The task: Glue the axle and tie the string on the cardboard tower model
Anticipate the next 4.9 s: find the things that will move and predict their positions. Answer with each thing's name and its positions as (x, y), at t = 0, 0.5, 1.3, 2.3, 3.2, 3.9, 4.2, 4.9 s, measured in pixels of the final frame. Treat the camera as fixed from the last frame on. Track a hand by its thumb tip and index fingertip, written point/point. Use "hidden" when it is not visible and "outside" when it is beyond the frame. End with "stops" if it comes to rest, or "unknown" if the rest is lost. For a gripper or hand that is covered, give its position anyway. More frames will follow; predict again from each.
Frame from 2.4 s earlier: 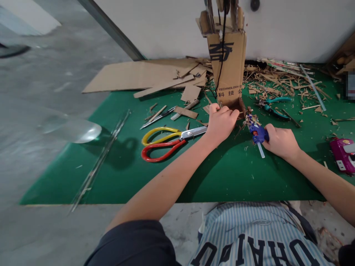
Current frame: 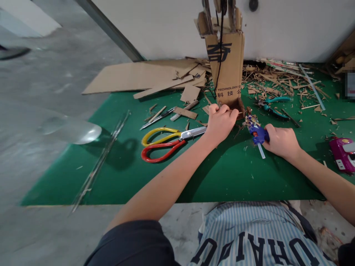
blue hot glue gun: (258, 133) (257, 133) (259, 134) (259, 133) (277, 111) (279, 101) stops
left hand: (231, 113)/(233, 118) (232, 114)/(233, 118) (231, 113)/(233, 119) (230, 114)/(234, 119) (234, 116)/(235, 110) (175, 82)/(179, 87) (193, 89)/(192, 94) (223, 120)/(223, 114)
right hand: (263, 137)/(267, 133) (262, 137)/(267, 133) (262, 136)/(265, 129) (263, 135)/(268, 133) (279, 117)/(283, 106) (284, 107)/(285, 97) (282, 109)/(283, 99) (282, 103)/(276, 95)

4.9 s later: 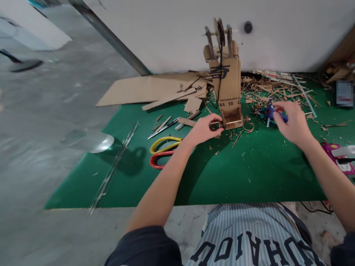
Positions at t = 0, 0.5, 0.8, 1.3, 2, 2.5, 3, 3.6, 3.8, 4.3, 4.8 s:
cardboard tower model: (227, 81) (234, 82) stops
black string: (220, 76) (220, 76) (220, 76) (234, 77) (236, 98) (251, 75) (235, 88) stops
left hand: (223, 129)/(223, 123) (224, 129)/(223, 120) (217, 110)/(213, 99) (216, 94)/(211, 97) (249, 131)/(244, 131) (249, 139)/(247, 132) (231, 116)/(231, 111) (238, 144)/(236, 139) (231, 140)/(234, 142) (194, 110)/(195, 109) (205, 132)/(204, 128)
right hand: (275, 113)/(270, 106) (255, 126)/(251, 119) (243, 146)/(239, 144) (243, 144)/(237, 142) (239, 126)/(231, 117) (244, 78)/(239, 86) (236, 125)/(231, 128) (244, 133)/(246, 134) (242, 134)/(245, 131) (236, 135)/(236, 133) (236, 135)/(238, 128)

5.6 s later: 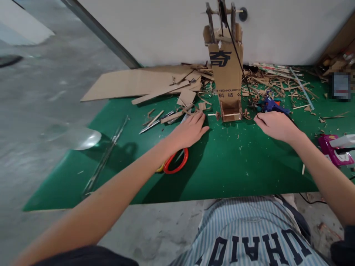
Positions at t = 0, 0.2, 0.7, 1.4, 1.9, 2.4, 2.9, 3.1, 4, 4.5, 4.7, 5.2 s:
black string: (242, 69) (237, 74) (240, 70) (240, 70) (240, 72) (236, 73) (238, 73) (235, 75) (232, 69) stops
red and yellow scissors: (176, 154) (176, 151) (174, 143) (174, 143) (174, 143) (174, 143) (172, 143) (167, 139) (166, 133) stops
left hand: (208, 128)/(206, 117) (199, 116)/(200, 110) (304, 218)/(313, 196) (286, 165)/(292, 149) (263, 138)/(264, 130) (219, 142)/(221, 126) (203, 150)/(202, 137) (192, 141)/(192, 131) (237, 109)/(235, 110) (232, 112)/(229, 114) (233, 112)/(230, 115) (234, 115)/(232, 116)
right hand: (254, 120)/(256, 126) (243, 124)/(239, 133) (252, 123)/(255, 133) (253, 121)/(253, 129) (250, 122)/(248, 123) (246, 125)/(245, 127) (252, 123)/(249, 120) (247, 127)/(246, 128) (229, 130)/(233, 122) (233, 129)/(227, 119) (235, 128)/(227, 119) (233, 129)/(231, 121)

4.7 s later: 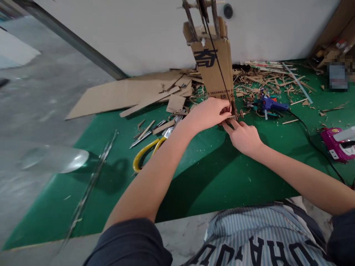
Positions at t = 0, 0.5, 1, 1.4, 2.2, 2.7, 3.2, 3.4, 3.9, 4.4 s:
left hand: (229, 114)/(226, 117) (231, 117)/(228, 117) (227, 115)/(227, 119) (226, 116)/(226, 118) (227, 114)/(225, 116) (224, 114)/(222, 117) (235, 116)/(223, 125) (239, 115)/(228, 123) (243, 132)/(232, 140) unknown
right hand: (233, 131)/(223, 121) (231, 131)/(228, 124) (231, 133)/(227, 125) (229, 133)/(226, 127) (229, 132)/(228, 125) (229, 132)/(229, 127) (230, 132)/(228, 125) (230, 132)/(228, 126) (235, 131)/(233, 124) (232, 124)/(227, 123)

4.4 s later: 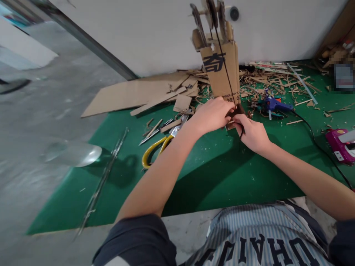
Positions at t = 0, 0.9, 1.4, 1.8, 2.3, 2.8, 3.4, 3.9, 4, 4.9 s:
cardboard tower model: (224, 69) (225, 71) (227, 72) (226, 72) (223, 71) (222, 70) (218, 69) (222, 69) (220, 69) (217, 69)
right hand: (236, 124)/(231, 122) (245, 130)/(236, 130) (241, 130)/(231, 129) (243, 123)/(234, 120) (243, 119)/(237, 117) (241, 118)/(238, 115) (247, 113)/(242, 113) (247, 114)/(242, 114) (246, 114)/(242, 114) (238, 117)/(240, 115)

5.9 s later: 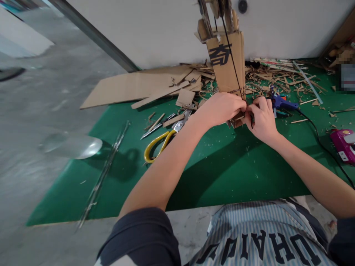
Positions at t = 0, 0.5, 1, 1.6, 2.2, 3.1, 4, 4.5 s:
cardboard tower model: (228, 62) (230, 63) (228, 63) (230, 63) (232, 64) (221, 61) (227, 64) (226, 64)
black string: (234, 64) (235, 65) (235, 65) (237, 65) (238, 66) (225, 64) (230, 70) (228, 70)
left hand: (239, 108)/(240, 114) (242, 110)/(241, 113) (241, 111)/(242, 115) (243, 113)/(246, 115) (243, 107)/(248, 111) (236, 99)/(239, 100) (233, 113)/(244, 112) (238, 126)/(228, 122)
right hand: (248, 113)/(245, 114) (249, 114)/(245, 113) (251, 113)/(248, 111) (249, 117)/(251, 118) (242, 129)/(238, 127) (253, 140)/(241, 130) (244, 141)/(237, 136) (242, 139)/(238, 138)

